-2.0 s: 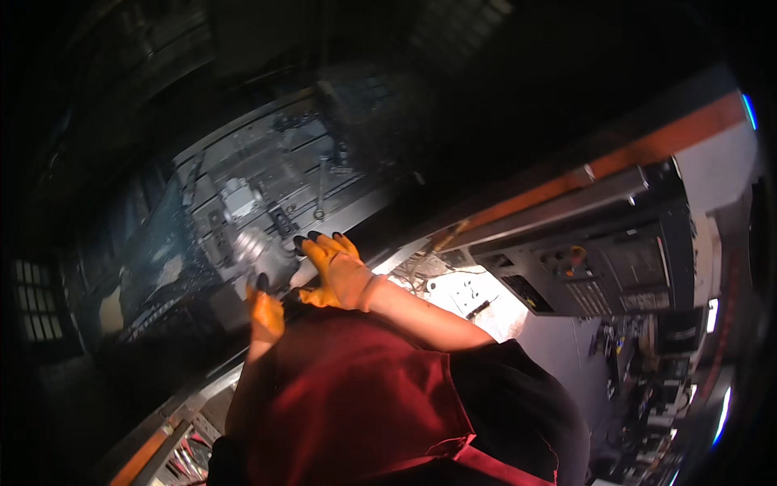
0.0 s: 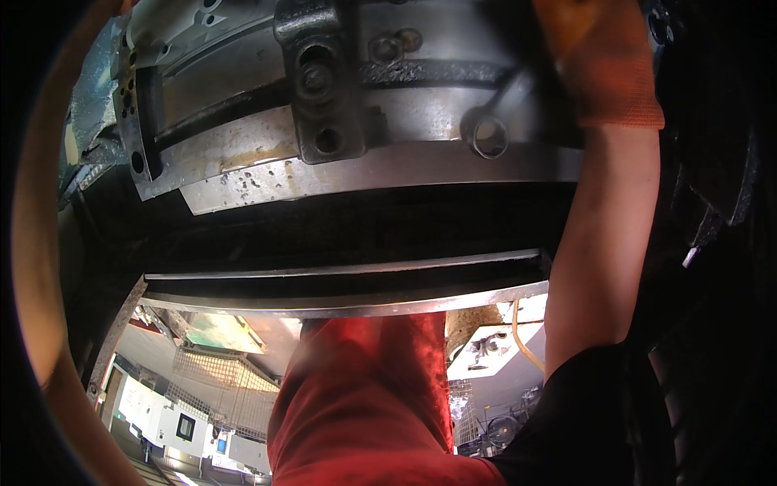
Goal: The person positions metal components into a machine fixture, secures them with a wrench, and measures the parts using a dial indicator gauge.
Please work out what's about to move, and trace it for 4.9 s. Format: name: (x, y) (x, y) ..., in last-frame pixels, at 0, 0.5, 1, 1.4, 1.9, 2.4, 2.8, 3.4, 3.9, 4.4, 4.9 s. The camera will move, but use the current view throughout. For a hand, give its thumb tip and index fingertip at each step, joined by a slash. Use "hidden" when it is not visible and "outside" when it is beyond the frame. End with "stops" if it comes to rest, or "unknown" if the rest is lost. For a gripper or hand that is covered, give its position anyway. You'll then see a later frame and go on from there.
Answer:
silver cast housing: (194, 18) outside outside outside outside stops
silver cast housing: hidden hidden hidden hidden hidden (332, 334) (329, 327) (295, 405) (278, 435) (197, 393) (137, 362)
silver cast housing: hidden hidden hidden hidden hidden (316, 276) (310, 262) (265, 447) (274, 446) (215, 410) (139, 408)
yellow air gun with hose: (613, 440) (613, 440) (613, 440) (613, 440) (613, 440) (613, 440) (613, 440) (613, 440) (613, 440) (624, 435) outside

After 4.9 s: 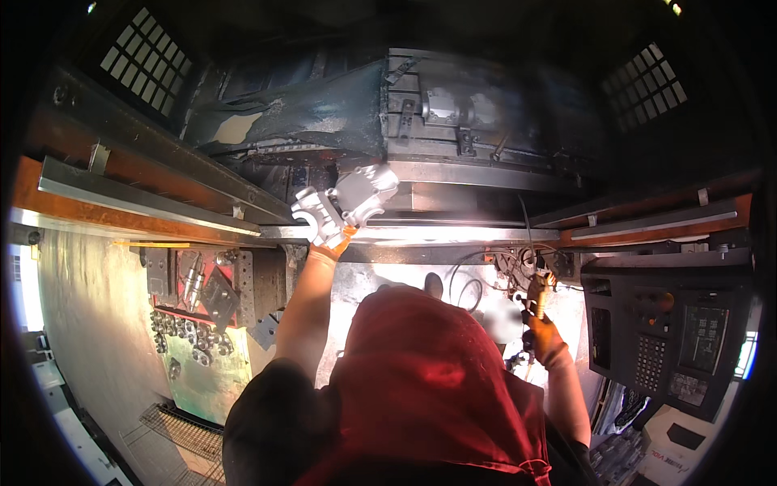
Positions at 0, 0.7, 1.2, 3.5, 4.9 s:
silver cast housing: (319, 216) (327, 233) (306, 323) (460, 142) (464, 140)
silver cast housing: (365, 191) (369, 216) (344, 299) (480, 80) (470, 84)
yellow air gun with hose: (538, 295) (534, 218) (488, 156) (551, 185) (551, 185)
left hand: (359, 210)/(346, 189) (370, 233)/(349, 206) (337, 309)/(328, 301) (456, 127)/(452, 119) (458, 131)/(456, 123)
right hand: (518, 318)/(516, 306) (524, 221)/(515, 234) (468, 146)/(463, 162) (494, 74)/(501, 75) (477, 72)/(485, 60)

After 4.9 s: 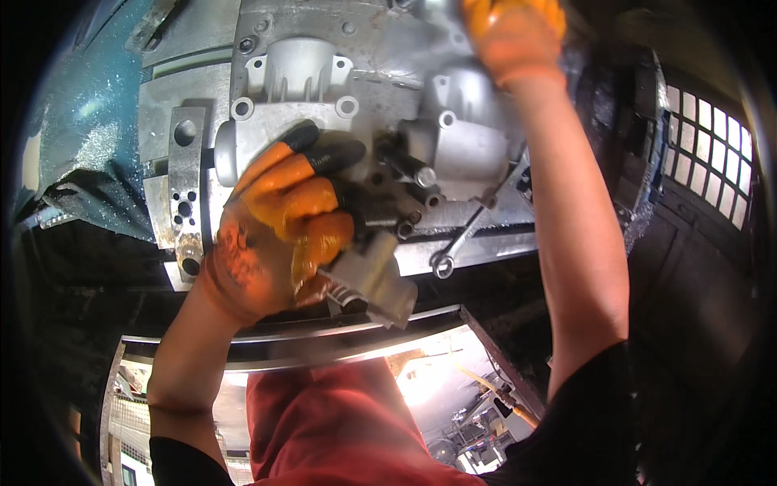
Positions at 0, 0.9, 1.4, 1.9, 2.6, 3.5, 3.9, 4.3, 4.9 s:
silver cast housing: (358, 270) hidden hidden hidden outside outside stops
silver cast housing: (439, 18) outside outside (404, 3) (445, 14) (512, 14) stops
steel clamp bar with holes: (186, 197) (186, 197) (186, 197) (186, 197) (186, 197) (186, 197) (180, 182) (503, 257) hidden
left hand: (339, 275)/(336, 232) outside outside outside outside (188, 8)/outside (198, 235)/(162, 189) (351, 298)/(374, 234) outside
right hand: outside outside outside outside outside (573, 97)/(578, 80) (557, 156)/(542, 131) (679, 239)/(606, 55) unknown

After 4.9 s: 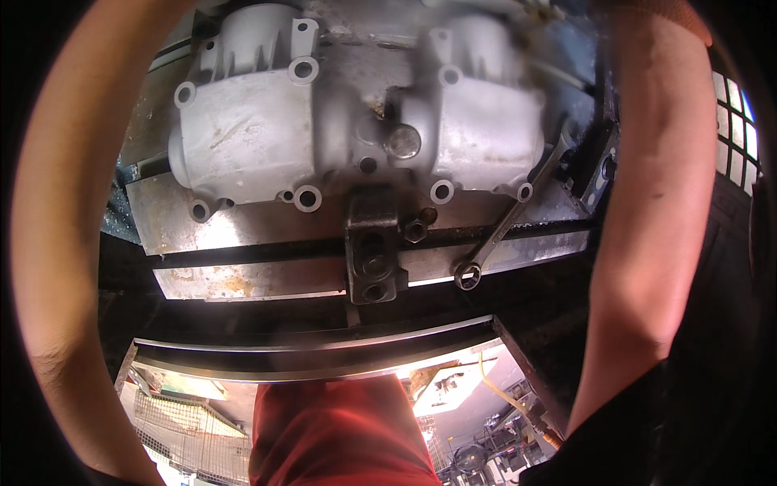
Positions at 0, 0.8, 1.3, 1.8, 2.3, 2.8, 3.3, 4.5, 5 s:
steel clamp bar with holes: hidden hidden hidden hidden hidden hidden (643, 66) (641, 89) (466, 345)

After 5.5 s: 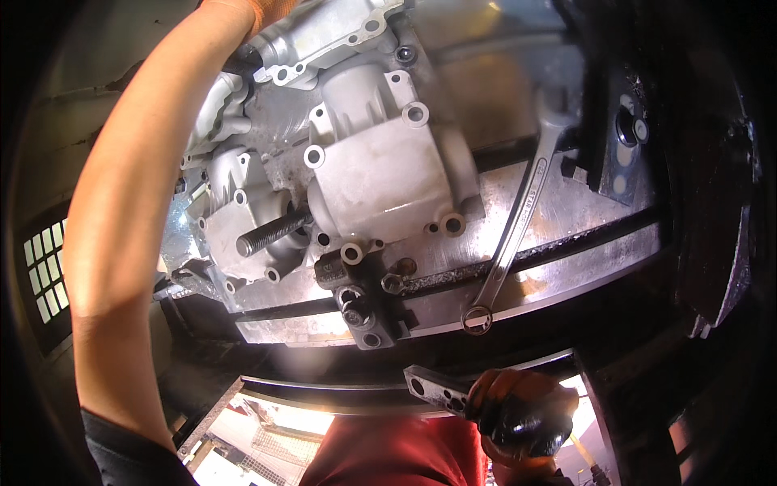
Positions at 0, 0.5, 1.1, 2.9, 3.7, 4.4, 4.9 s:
silver cast housing: (325, 34) (315, 31) (314, 41) (276, 57) (242, 26) (192, 65) (192, 65)
steel clamp bar with holes: (455, 396) (470, 376) (458, 377) (197, 45) (161, 60) (103, 129) (80, 215)
left hand: outside outside outside (288, 22)/(303, 4) (291, 23)/outside (159, 105)/(158, 78) (191, 147)/(184, 120)
right hand: (570, 402)/(529, 396) (582, 398)/(552, 383) (550, 401)/(526, 384) unknown

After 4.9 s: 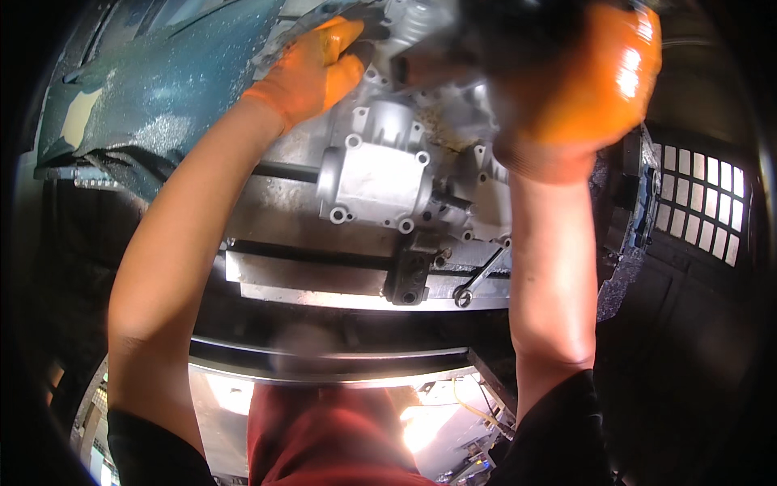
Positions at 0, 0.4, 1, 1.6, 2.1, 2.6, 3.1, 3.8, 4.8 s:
silver cast housing: (395, 49) (428, 82) stops
steel clamp bar with holes: (461, 55) (544, 50) (492, 80) (467, 212) (448, 204) (446, 197) (440, 187) (430, 188) (443, 195)
dark hex nut: (441, 260) (441, 260) (441, 260) (441, 260) (441, 260) (436, 257) (477, 208) (476, 205) (466, 202)
left hand: (357, 59)/(358, 26) (428, 69)/(443, 8) (412, 63)/(432, 28) (362, 222)/(403, 172) (350, 202)/(384, 162) (360, 199)/(375, 154) (355, 185)/(364, 147) (360, 196)/(373, 159) (359, 207)/(357, 156)
right hand: outside (660, 80)/(639, 59) (531, 127)/(548, 92) (503, 244)/(525, 198) (485, 237)/(507, 199) (439, 279)/(453, 253) (507, 236)/(507, 212) (448, 223)/(486, 186) (412, 304)/(425, 260)

